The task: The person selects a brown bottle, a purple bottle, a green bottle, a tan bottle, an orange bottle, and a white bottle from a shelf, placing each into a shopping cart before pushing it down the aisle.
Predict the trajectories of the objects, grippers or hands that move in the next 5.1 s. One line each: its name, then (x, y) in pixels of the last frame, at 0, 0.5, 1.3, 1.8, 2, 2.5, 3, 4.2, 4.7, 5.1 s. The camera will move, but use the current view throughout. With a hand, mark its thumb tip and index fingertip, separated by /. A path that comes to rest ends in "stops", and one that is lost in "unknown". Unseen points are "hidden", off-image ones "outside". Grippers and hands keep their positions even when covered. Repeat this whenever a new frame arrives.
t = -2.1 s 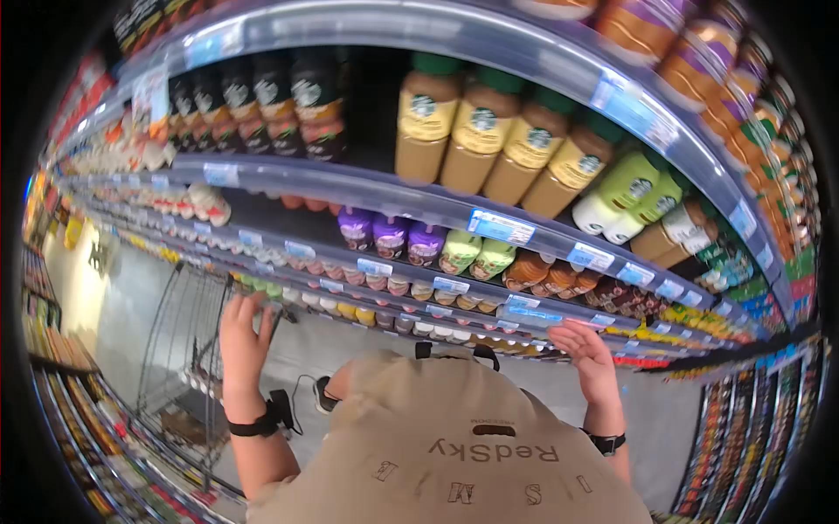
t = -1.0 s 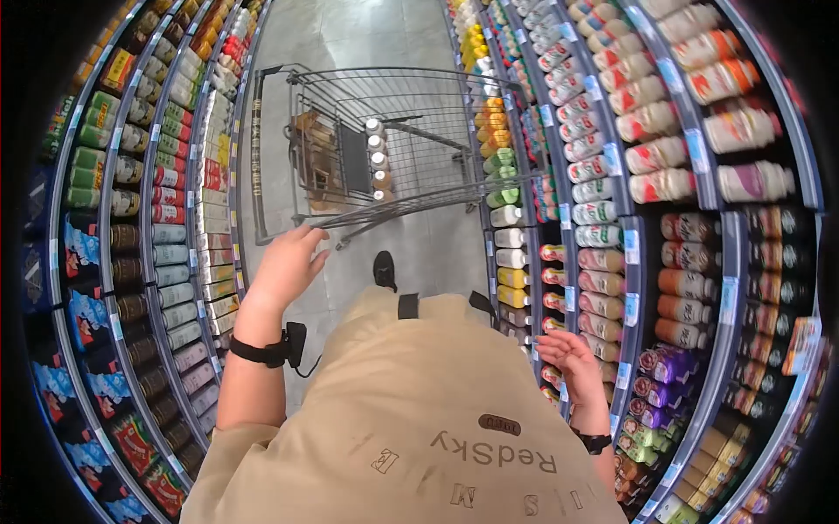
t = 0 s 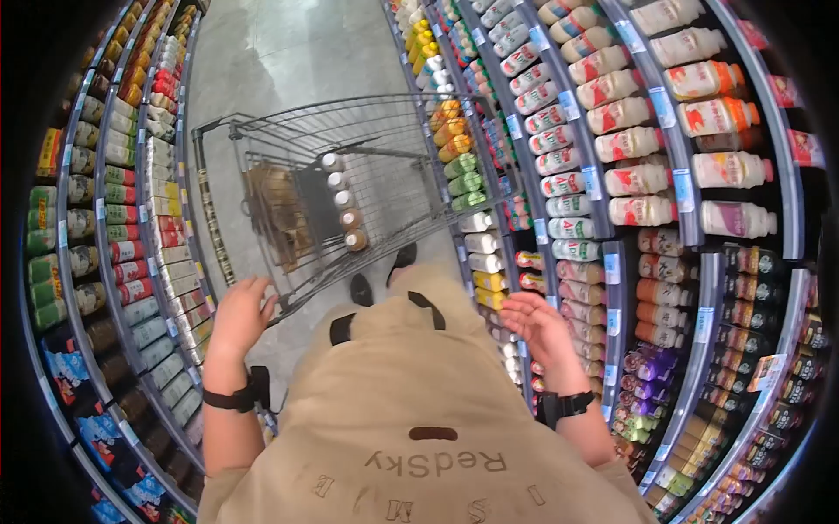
brown coffee bottle with white cap: (355, 240) (355, 240) (355, 240) (355, 240) (355, 240) (353, 234) (351, 229) (472, 278) (637, 297) (677, 290)
left hand: (271, 302)/(269, 288) (283, 276)/(281, 265) (281, 299)/(281, 289) (346, 250)/(345, 245) (354, 239)/(353, 235) (358, 240)/(358, 236) (361, 235)/(355, 238) (471, 269)/(471, 246) (666, 293)/(676, 287) (678, 284)/(690, 286)
right hand: (525, 313)/(512, 297) (543, 331)/(531, 307) (532, 288)/(516, 265) (399, 200)/(386, 197) (379, 206)/(372, 210) (366, 231)/(365, 236) (364, 236)/(361, 240) (510, 309)/(489, 277) (623, 342)/(617, 313) (653, 319)/(663, 297)

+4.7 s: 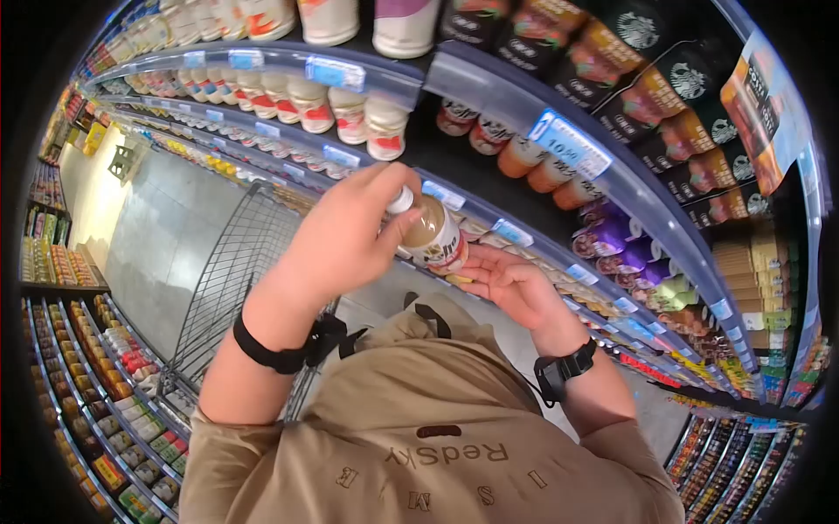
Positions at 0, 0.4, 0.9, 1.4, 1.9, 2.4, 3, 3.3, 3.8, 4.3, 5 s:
brown coffee bottle with white cap: (430, 233) (477, 156) (477, 148) (450, 142) (442, 137) (436, 139) stops
brown coffee bottle with white cap: (280, 346) (280, 346) (280, 346) (280, 346) (280, 346) (280, 346) (280, 346) (280, 346) (286, 343) (248, 347) (269, 309)
left hand: (413, 213)/(415, 188) (467, 149)/(486, 129) (475, 145)/(480, 129) (328, 235)/(327, 190) (244, 364)/(229, 340) (225, 402)/(215, 390) (269, 355)/(270, 366) (283, 345)/(282, 355) (280, 349)/(276, 354) (236, 370)/(231, 354) (239, 318)/(225, 300)
right hand: (494, 278)/(461, 251) (512, 210)/(505, 166) (461, 173)/(473, 134) (441, 161)/(473, 125) (432, 160)/(466, 133) (349, 255)/(357, 244) (259, 319)/(268, 328) (292, 324)/(296, 327) (290, 336)/(292, 339) (262, 323)/(260, 325) (334, 320)/(314, 303)

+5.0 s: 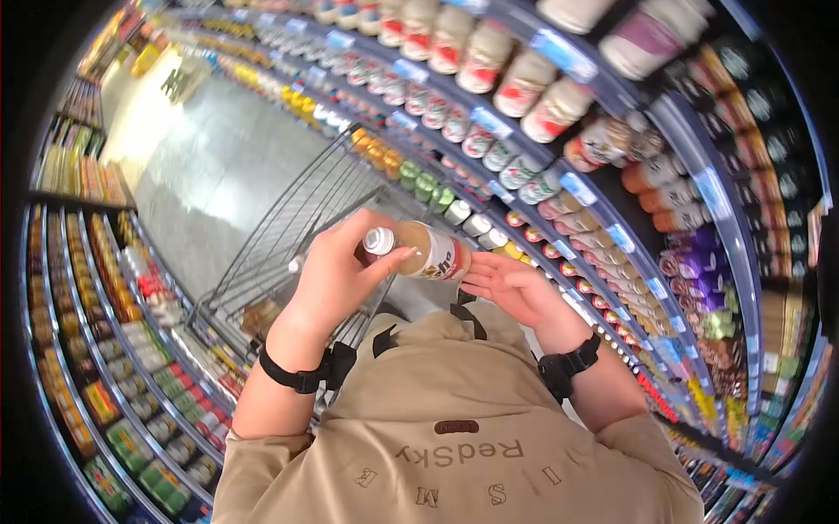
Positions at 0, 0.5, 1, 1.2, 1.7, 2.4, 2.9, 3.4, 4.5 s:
brown coffee bottle with white cap: (422, 252) (653, 211) (660, 198) (655, 195) (636, 190) (630, 171) stops
white and orange bottle: (299, 265) (299, 265) (299, 265) (299, 265) (299, 265) (299, 265) (299, 265) (299, 265) (326, 283)
left hand: (404, 254)/(389, 230) (662, 224)/(677, 211) (668, 205)/(680, 197) (668, 197)/(678, 190) (647, 183)/(655, 169) (385, 226)/(390, 198) (274, 334)/(265, 320) (310, 322)/(304, 323) (319, 288)/(317, 294)
right hand: (496, 278)/(461, 257) (659, 272)/(649, 224) (653, 255)/(655, 201) (651, 252)/(653, 196) (645, 246)/(646, 190) (641, 228)/(649, 198) (450, 250)/(440, 232) (344, 268)/(338, 269) (341, 269)/(343, 273)

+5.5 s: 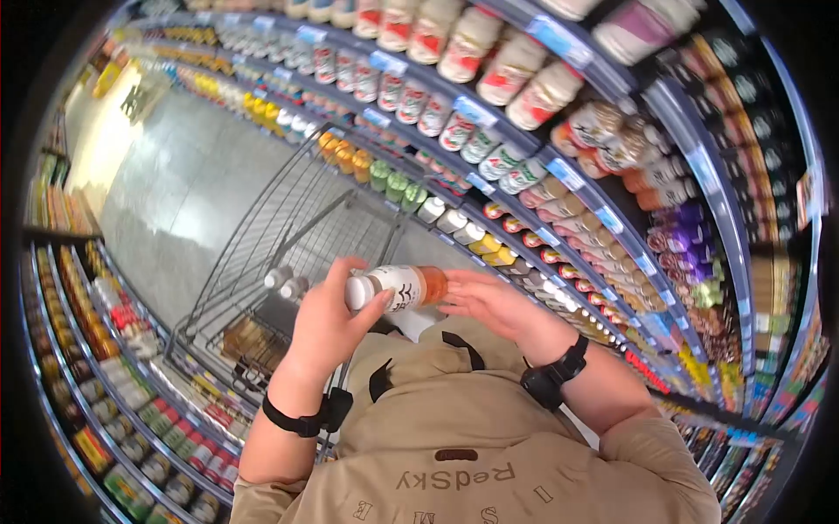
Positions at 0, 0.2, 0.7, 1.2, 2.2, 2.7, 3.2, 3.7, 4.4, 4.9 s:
white and orange bottle: (400, 287) (494, 268) (674, 235) (676, 231) (665, 222) stops
white and orange bottle: (294, 287) (294, 287) (294, 287) (294, 287) (294, 287) (294, 287) (294, 287) (294, 286) (300, 297) (377, 291)
left hand: (388, 297)/(364, 268) (505, 272)/(485, 243) (682, 243)/(688, 222) (692, 233)/(694, 220) (532, 255)/(538, 232) (294, 356)/(284, 344) (289, 310)/(280, 312) (291, 283)/(282, 290) (279, 316)/(267, 303) (351, 299)/(339, 271)
right hand: (453, 283)/(434, 276) (545, 283)/(519, 270) (674, 288)/(674, 249) (675, 297)/(680, 255) (620, 280)/(596, 252) (383, 284)/(363, 278) (308, 266)/(309, 273) (298, 276)/(302, 276) (314, 266)/(313, 271) (425, 289)/(416, 284)

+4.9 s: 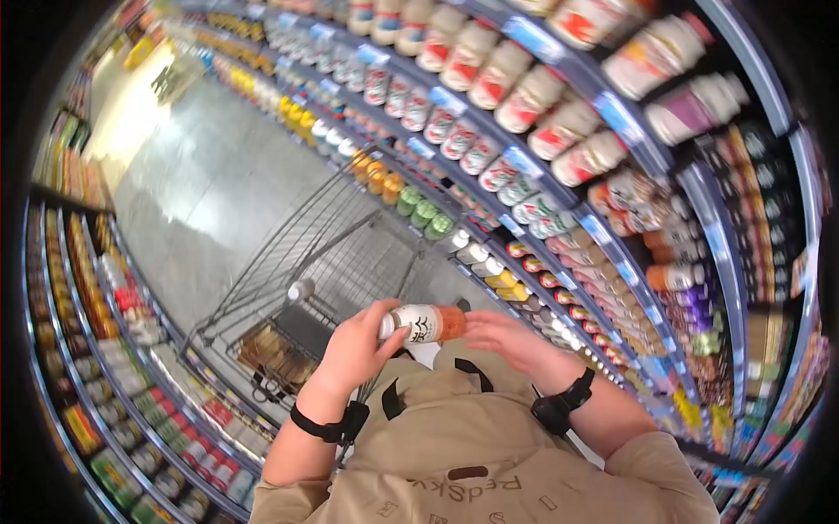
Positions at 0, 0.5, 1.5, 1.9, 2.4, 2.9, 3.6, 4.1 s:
white and orange bottle: (422, 324) (590, 292) (674, 271) (671, 270) (668, 261) stops
left hand: (407, 332)/(396, 304) (614, 289)/(611, 266) (692, 269)/(693, 260) (689, 265)/(689, 257) (605, 293)/(614, 276) (345, 369)/(334, 357) (295, 304)/(284, 306) (301, 286)/(293, 291)
right hand: (470, 328)/(458, 320) (621, 329)/(605, 313) (676, 330)/(677, 294) (679, 344)/(673, 314) (650, 322)/(630, 299) (453, 316)/(432, 314) (321, 282)/(320, 287) (318, 285)/(320, 285)

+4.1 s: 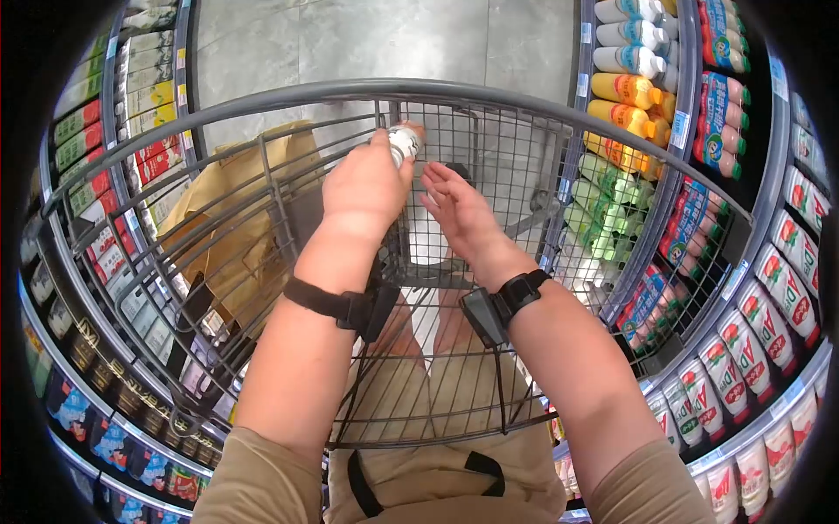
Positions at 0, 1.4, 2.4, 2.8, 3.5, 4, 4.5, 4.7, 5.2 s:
white and orange bottle: (404, 141) outside outside outside outside stops
left hand: (408, 161)/(381, 143) outside outside outside outside outside outside (219, 523)/(212, 515) (194, 505)/(188, 489)
right hand: (435, 181)/(430, 165) outside outside outside outside outside outside outside outside

